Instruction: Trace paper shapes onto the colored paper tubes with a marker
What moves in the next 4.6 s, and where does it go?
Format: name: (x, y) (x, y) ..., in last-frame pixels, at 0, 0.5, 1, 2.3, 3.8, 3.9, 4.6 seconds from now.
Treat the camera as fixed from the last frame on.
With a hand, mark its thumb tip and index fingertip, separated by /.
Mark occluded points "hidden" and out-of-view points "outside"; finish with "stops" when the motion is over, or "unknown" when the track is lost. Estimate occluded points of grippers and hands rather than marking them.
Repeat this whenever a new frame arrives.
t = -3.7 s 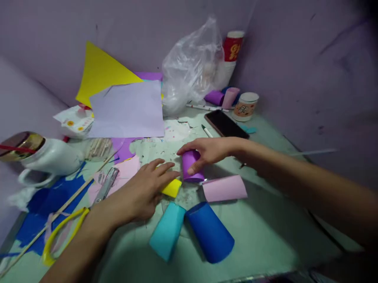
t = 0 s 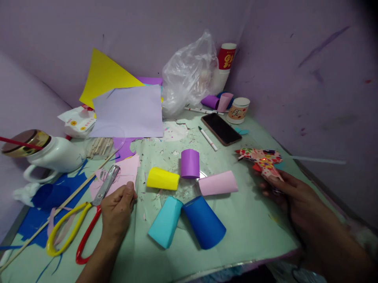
yellow paper tube: (163, 179) (163, 179) (163, 179) (163, 179) (163, 179) (163, 180) (127, 170)
purple paper tube: (190, 164) (190, 164) (190, 164) (190, 164) (190, 164) (190, 164) (187, 152)
turquoise paper tube: (165, 222) (165, 222) (165, 222) (165, 222) (165, 222) (165, 222) (159, 194)
dark blue paper tube: (204, 222) (204, 222) (204, 222) (204, 222) (204, 222) (204, 222) (181, 191)
pink paper tube: (218, 184) (218, 184) (218, 184) (218, 184) (218, 184) (218, 184) (208, 175)
left hand: (134, 183)/(133, 202) (134, 183)/(133, 204) (136, 184)/(135, 204) (136, 187)/(123, 205) (147, 181)/(145, 181) (153, 182)/(150, 181) (121, 177)/(115, 179)

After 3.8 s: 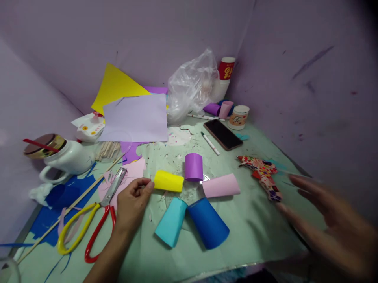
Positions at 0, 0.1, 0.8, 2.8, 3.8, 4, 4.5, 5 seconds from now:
yellow paper tube: (169, 182) (168, 182) (137, 172) hidden hidden (221, 223) (184, 224) (185, 226)
purple paper tube: (194, 167) (194, 167) (191, 156) stops
turquoise paper tube: (171, 222) (171, 222) (165, 196) (156, 181) stops
dark blue paper tube: (209, 223) (209, 223) (186, 193) (178, 186) stops
pink paper tube: (221, 186) (221, 186) (211, 178) stops
turquoise paper cutout shapes: (244, 138) (244, 138) (244, 138) (244, 138) (249, 126) (303, 183) (189, 228) (188, 229)
left hand: (154, 183)/(151, 183) (160, 184)/(156, 183) (131, 178)/(125, 179) unknown

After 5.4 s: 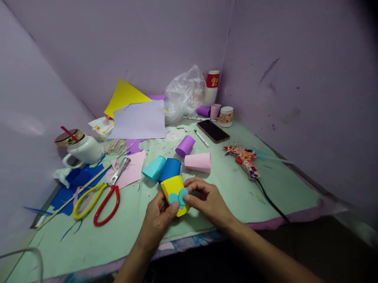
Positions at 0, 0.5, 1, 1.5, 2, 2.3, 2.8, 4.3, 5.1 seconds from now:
yellow paper tube: (175, 195) (175, 197) (175, 198) (175, 199) (177, 202) (177, 201) (176, 201) (173, 198) (171, 199)
turquoise paper cutout shapes: (178, 198) (178, 201) (178, 201) (178, 202) (181, 208) (179, 205) (178, 201) (175, 198) (171, 199)
left hand: (180, 200)/(179, 191) (176, 200)/(179, 188) (177, 200)/(181, 189) (179, 204)/(182, 188) (181, 208)/(183, 195) (179, 204)/(183, 194) (175, 198)/(181, 193) (180, 201)/(179, 194) (177, 202)/(177, 194)
right hand: (184, 196)/(187, 197) (184, 200)/(188, 194) (184, 197)/(189, 196) (183, 198)/(183, 181) (187, 205)/(179, 171) (185, 201)/(170, 179) (181, 199)/(167, 183) (179, 200)/(167, 181) (176, 197)/(163, 180)

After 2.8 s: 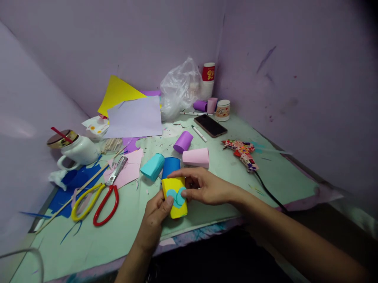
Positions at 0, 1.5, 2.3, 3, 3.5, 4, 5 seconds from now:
yellow paper tube: (175, 197) (172, 195) (170, 196) hidden hidden (171, 195) (168, 193)
turquoise paper cutout shapes: (177, 197) (174, 195) (170, 196) hidden hidden (174, 194) (169, 193)
white marker pen: (199, 134) (199, 134) (199, 134) (199, 134) (199, 134) (198, 134) (199, 167)
right hand: (180, 196)/(165, 180) (178, 197)/(165, 178) (175, 194)/(161, 177) (253, 122)/(247, 115) (219, 122)/(213, 124) (199, 129)/(200, 131) (181, 177)/(184, 160)

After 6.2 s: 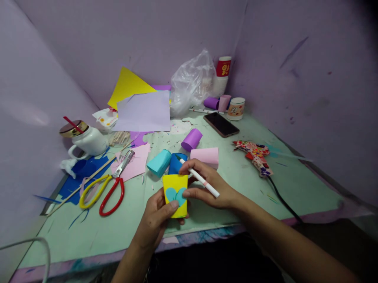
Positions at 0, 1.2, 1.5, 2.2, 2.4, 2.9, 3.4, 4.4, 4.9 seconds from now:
white marker pen: (200, 178) (199, 178) (198, 179) (201, 175) (220, 163) (206, 161) (213, 160) (200, 166) (199, 167)
right hand: (183, 195)/(182, 174) (184, 198)/(181, 179) (184, 198)/(180, 180) (185, 194)/(182, 171) (202, 164)/(192, 153) (201, 165)/(196, 171) (200, 167)/(193, 171) (188, 175)/(183, 181) (187, 176)/(182, 182)

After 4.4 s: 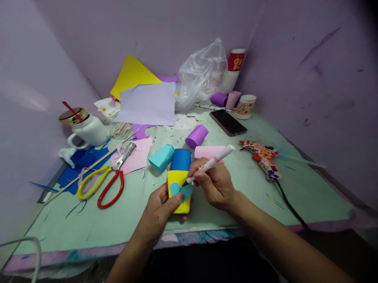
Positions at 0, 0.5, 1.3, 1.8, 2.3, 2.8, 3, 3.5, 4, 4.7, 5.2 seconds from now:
turquoise paper cutout shapes: (181, 190) (181, 191) (181, 191) (181, 190) (180, 190) (179, 190) (178, 189) (175, 188) (172, 186) (174, 190) (174, 189)
white marker pen: (209, 164) (208, 165) (205, 166) (206, 164) (209, 162) (211, 160) (211, 160) (211, 160) (211, 167) (204, 177) (237, 163)
left hand: (186, 193)/(186, 192) (186, 193)/(186, 194) (186, 193)/(186, 184) (185, 193)/(186, 186) (186, 193)/(185, 186) (184, 192)/(183, 188) (184, 191)/(182, 190) (183, 190)/(183, 188) (179, 190)/(182, 190) (180, 193)/(185, 193) (180, 192)/(185, 192)
right hand: (195, 173)/(188, 179) (193, 174)/(187, 180) (191, 174)/(187, 181) (192, 172)/(189, 179) (194, 169)/(189, 176) (197, 166)/(191, 174) (198, 166)/(192, 173) (199, 166)/(193, 172) (193, 160)/(193, 158) (185, 180)/(188, 175) (229, 158)/(208, 171)

